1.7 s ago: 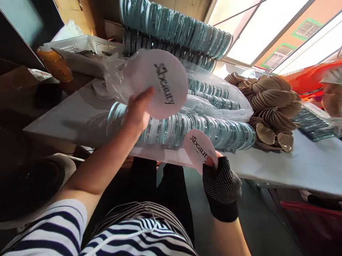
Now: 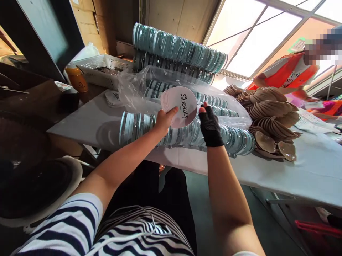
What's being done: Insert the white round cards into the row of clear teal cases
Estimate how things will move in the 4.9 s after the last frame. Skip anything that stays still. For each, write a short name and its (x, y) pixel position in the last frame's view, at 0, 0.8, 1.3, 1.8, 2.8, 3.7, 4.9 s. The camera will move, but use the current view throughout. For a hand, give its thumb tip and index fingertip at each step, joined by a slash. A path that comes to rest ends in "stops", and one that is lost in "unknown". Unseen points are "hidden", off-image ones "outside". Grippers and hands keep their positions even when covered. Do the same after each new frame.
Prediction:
stack of white round cards: (179, 107) (169, 102) (167, 102) (168, 102) (159, 100) (160, 102) (149, 97)
white round card: (181, 107) (185, 145) (177, 137) (174, 133) hidden hidden hidden
white round card: hidden (170, 102) (169, 102) (169, 102) (177, 146) hidden hidden
white round card: hidden hidden hidden hidden (161, 100) (161, 102) (155, 137)
left hand: (179, 107)/(176, 106) (165, 99)/(165, 99) (164, 100)/(165, 99) (163, 100)/(163, 98) (153, 96)/(153, 95) (156, 99)/(155, 97) (133, 92)/(138, 92)
right hand: (197, 113)/(200, 104) (193, 146)/(192, 139) (181, 138)/(182, 136) (174, 137)/(171, 138) (180, 149)/(183, 142) (179, 123)/(177, 120) (160, 138)/(161, 138)

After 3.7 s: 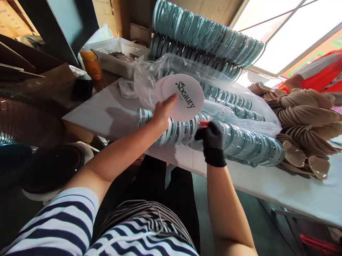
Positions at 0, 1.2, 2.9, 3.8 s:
stack of white round cards: (181, 97) (169, 90) (150, 84) (144, 83)
white round card: (183, 97) (170, 135) hidden hidden
white round card: hidden (171, 90) (155, 136) (143, 129)
left hand: (177, 93)/(176, 91) (152, 83)/(156, 83) (135, 80)/(139, 78) (130, 88)/(136, 84)
right hand: (200, 124)/(196, 119) (175, 137)/(176, 137) (159, 133)/(163, 132) (147, 138)/(143, 134)

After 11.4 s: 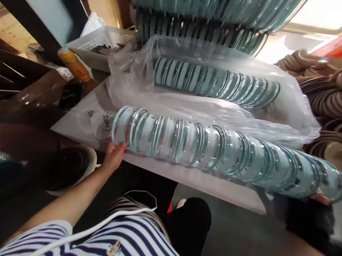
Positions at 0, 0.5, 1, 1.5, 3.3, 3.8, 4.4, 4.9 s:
row of clear teal cases: (220, 149) (185, 168) (203, 169) stops
left hand: (125, 142)/(123, 126) (118, 138)/(120, 115) (124, 124)/(128, 114) (123, 123)/(128, 114) unknown

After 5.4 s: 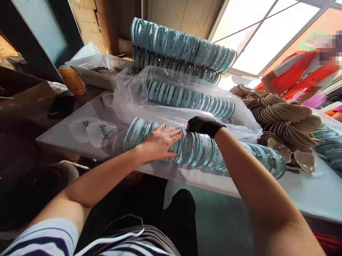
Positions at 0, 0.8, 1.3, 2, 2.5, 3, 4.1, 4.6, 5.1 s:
row of clear teal cases: (204, 151) (204, 151) (204, 151) (204, 151) (204, 151) (204, 151) (202, 150) (180, 140) (177, 140)
left hand: (178, 152)/(184, 134) (178, 150)/(182, 134) (194, 159)/(200, 140) (191, 157)/(198, 140) (191, 158)/(199, 139) (210, 160)/(215, 140) (201, 157)/(210, 140) (206, 154)/(210, 134) (206, 154)/(210, 136)

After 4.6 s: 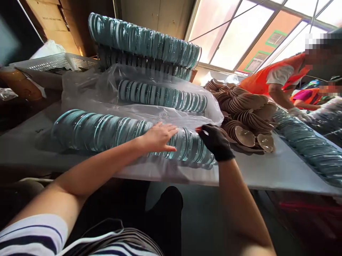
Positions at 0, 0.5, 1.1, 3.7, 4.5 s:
left hand: (174, 149)/(177, 129) (175, 149)/(178, 132) (180, 148)/(183, 130) (201, 155)/(203, 136) (216, 156)/(214, 136)
right hand: (199, 132)/(198, 131) (179, 127)/(178, 127) (178, 159)/(179, 161) (207, 161)/(207, 162) (216, 135)/(215, 135)

